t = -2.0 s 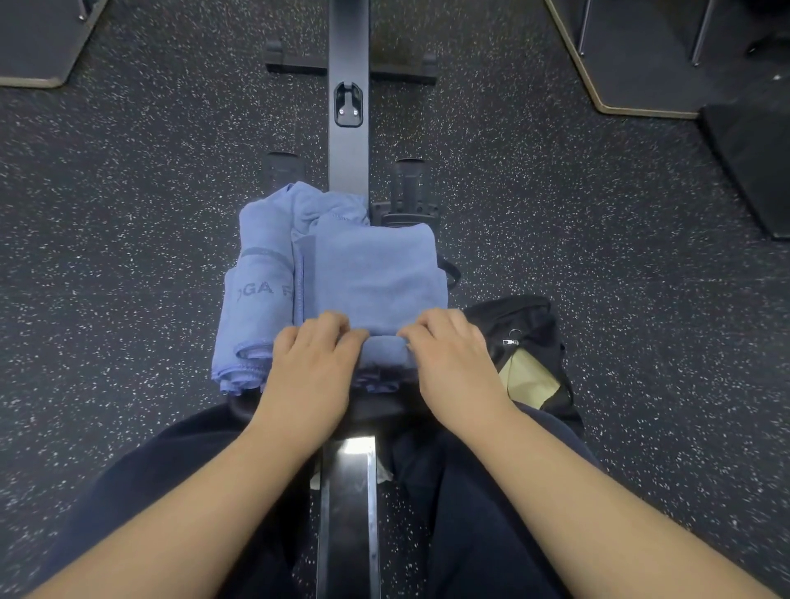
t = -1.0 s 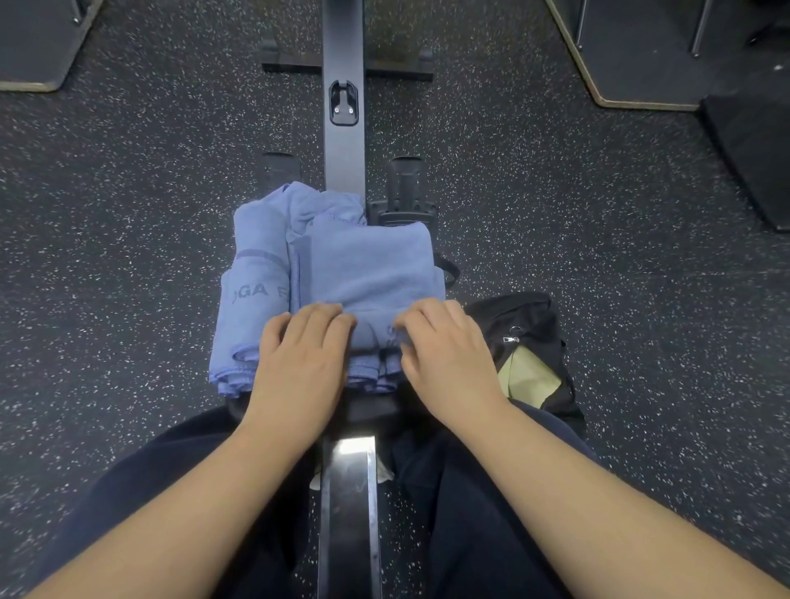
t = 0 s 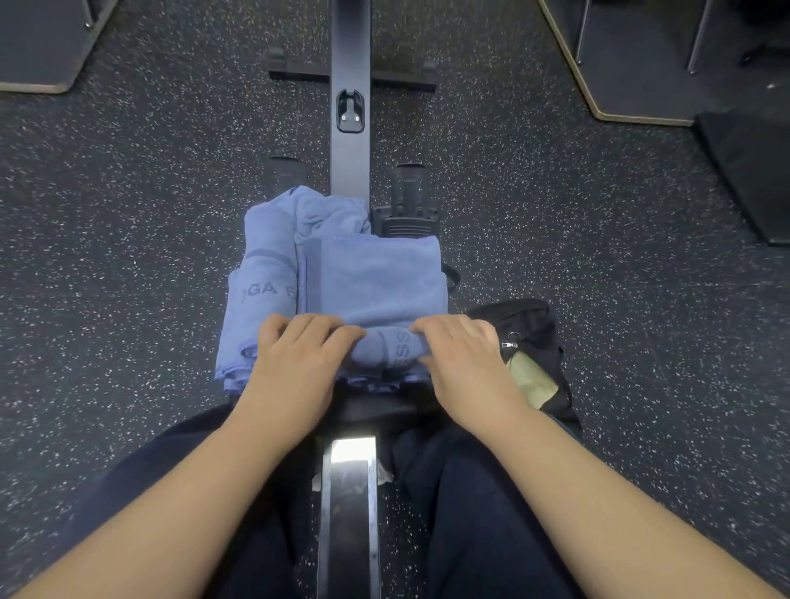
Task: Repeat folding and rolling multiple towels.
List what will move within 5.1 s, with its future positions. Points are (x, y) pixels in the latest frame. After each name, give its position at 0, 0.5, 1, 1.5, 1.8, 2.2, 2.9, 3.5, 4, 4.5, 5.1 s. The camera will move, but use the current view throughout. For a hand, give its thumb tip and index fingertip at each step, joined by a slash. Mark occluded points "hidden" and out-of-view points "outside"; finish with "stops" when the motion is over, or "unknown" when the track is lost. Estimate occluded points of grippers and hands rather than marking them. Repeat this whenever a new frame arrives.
blue towel with lettering: (377, 309) (377, 312) (378, 308) (380, 302) (377, 298) (378, 294) (380, 284) (376, 280) (381, 274) (378, 274) (375, 300)
left hand: (319, 363)/(353, 331) (335, 354)/(351, 339) (351, 366)/(362, 336) (352, 348)/(357, 319) (351, 330)/(358, 311) (350, 336)/(363, 314) (357, 313)/(359, 291) (354, 301)/(361, 273) (352, 314)/(360, 272) (359, 310)/(361, 265) (334, 354)/(342, 299)
right hand: (431, 369)/(416, 336) (426, 342)/(410, 329) (425, 334)/(421, 320) (411, 354)/(404, 324) (421, 349)/(405, 313) (424, 327)/(404, 300) (406, 311)/(394, 297) (404, 292)/(386, 273) (403, 281)/(394, 269) (395, 281)/(383, 256) (405, 313)/(388, 291)

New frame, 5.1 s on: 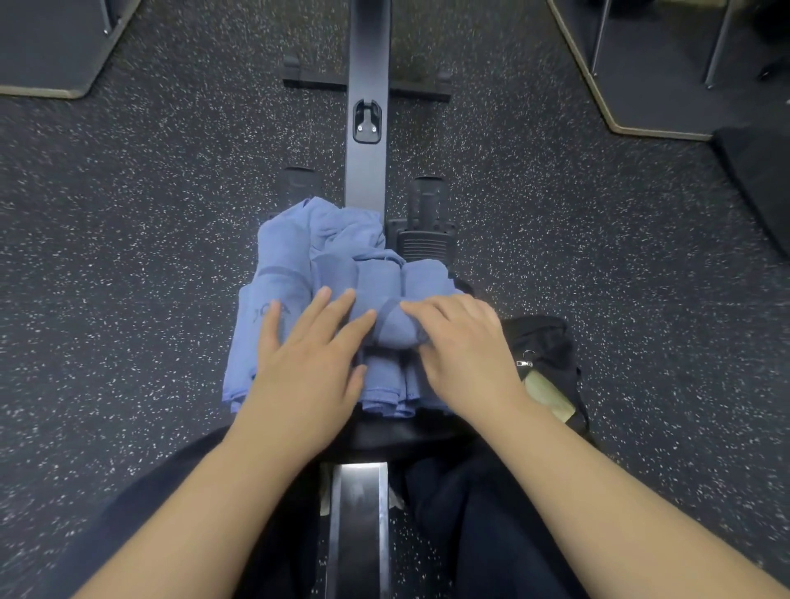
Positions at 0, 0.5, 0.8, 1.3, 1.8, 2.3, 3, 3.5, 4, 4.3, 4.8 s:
blue towel with lettering: (395, 324) (397, 352) (399, 343) (394, 332) (360, 395) (372, 471) (371, 499) (346, 455) (352, 458) (365, 451) (366, 440)
left hand: (350, 380)/(360, 322) (361, 446)/(370, 374) (377, 408)/(376, 348) (385, 375)/(386, 310) (360, 417)/(294, 328) (407, 519)/(375, 420) (348, 557)/(349, 479) (325, 454)/(292, 400) (305, 454)/(294, 425) (313, 471)/(320, 434) (322, 451)/(324, 417)
right hand: (427, 339)/(408, 314) (414, 380)/(417, 351) (401, 357)/(413, 321) (387, 353)/(407, 318) (361, 442)/(378, 374) (383, 519)/(379, 457) (390, 519)/(404, 466) (383, 473)/(400, 404) (404, 454)/(376, 442) (416, 450)/(392, 434) (418, 452)/(408, 412)

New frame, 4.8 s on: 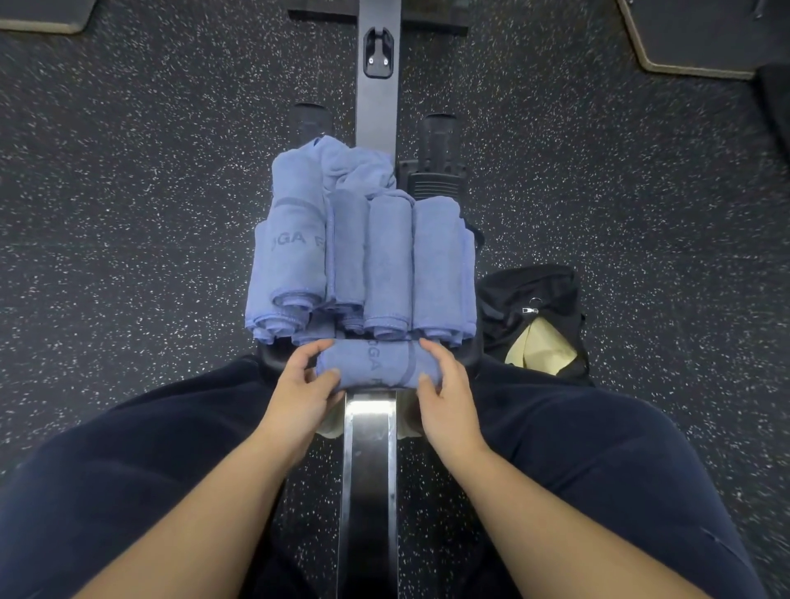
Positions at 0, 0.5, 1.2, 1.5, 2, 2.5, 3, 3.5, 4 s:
blue towel with lettering: (377, 363) (390, 359) (392, 353) (392, 352) (392, 350) (391, 351) (391, 351) (399, 352) (390, 352)
left hand: (337, 372)/(338, 342) (352, 363)/(353, 334) (349, 357)/(334, 347) (346, 361)/(342, 343) (343, 362)/(351, 344) (348, 365)/(350, 339) (348, 360)/(344, 333) (374, 382)/(382, 350) (357, 314)/(368, 275)
right hand: (424, 375)/(416, 339) (437, 370)/(430, 332) (433, 362)/(448, 343) (432, 361)/(449, 342) (430, 356)/(447, 339) (428, 359)/(445, 342) (421, 360)/(450, 341) (419, 361)/(452, 329) (400, 327)/(411, 283)

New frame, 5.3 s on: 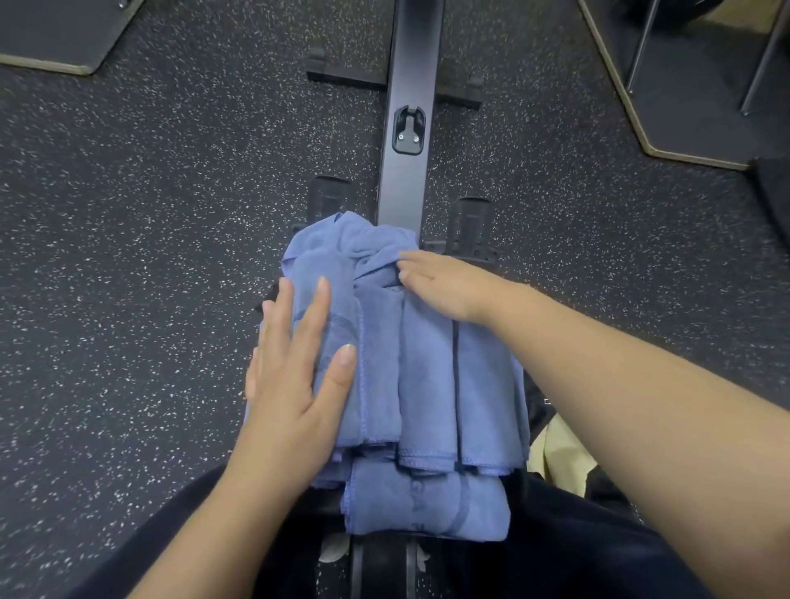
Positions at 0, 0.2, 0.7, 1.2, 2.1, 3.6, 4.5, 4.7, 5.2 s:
blue towel: (360, 245) (362, 245) (439, 228) (670, 192) hidden (440, 531) (378, 388) (374, 384) (381, 381)
left hand: (349, 355)/(325, 279) (354, 356)/(329, 279) (361, 401)/(354, 326) (425, 371)/(416, 258) unknown
right hand: (407, 275)/(413, 297) (412, 264)/(403, 240) (504, 207)/(513, 123) (760, 70)/outside unknown

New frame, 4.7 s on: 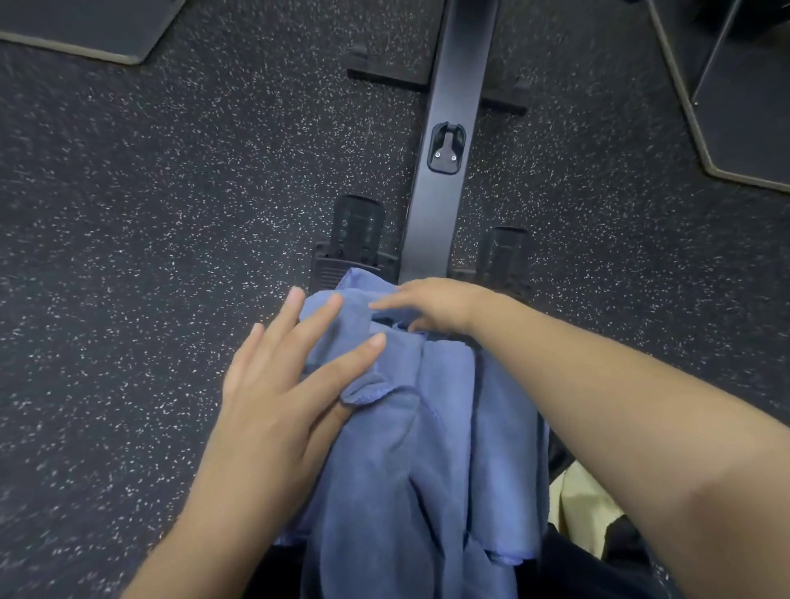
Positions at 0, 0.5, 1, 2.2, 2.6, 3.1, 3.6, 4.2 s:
blue towel: (383, 445) (388, 454) outside hidden hidden hidden hidden hidden
left hand: (351, 382)/(373, 330) (355, 405)/(388, 358) outside/(500, 584) unknown
right hand: (406, 336)/(383, 319) (435, 296)/(405, 286) (630, 261)/(571, 204) unknown

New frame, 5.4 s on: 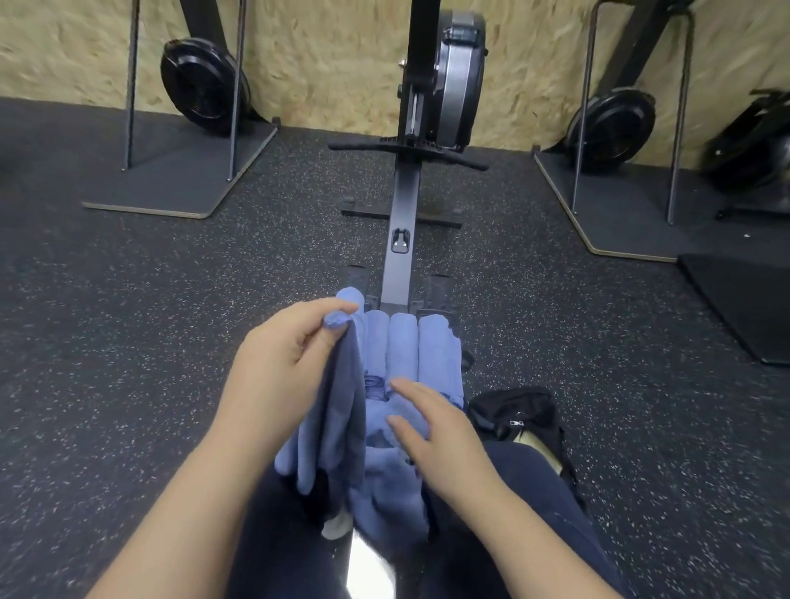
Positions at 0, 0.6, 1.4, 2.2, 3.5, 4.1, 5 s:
blue towel: (349, 445) (375, 483) (437, 494) (409, 491) (407, 467) (406, 483) (405, 517)
left hand: (337, 319)/(362, 308) (388, 353)/(403, 341) (383, 389)/(386, 379) (371, 370)/(368, 396) (332, 398)/(339, 400) (381, 419)/(373, 396) (420, 398)/(434, 375)
right hand: (389, 411)/(385, 373) (385, 368)/(386, 370) (510, 309)/(510, 325) (507, 389)/(486, 398) (500, 361)/(495, 359) (474, 385)/(469, 385) (426, 407)/(453, 390)

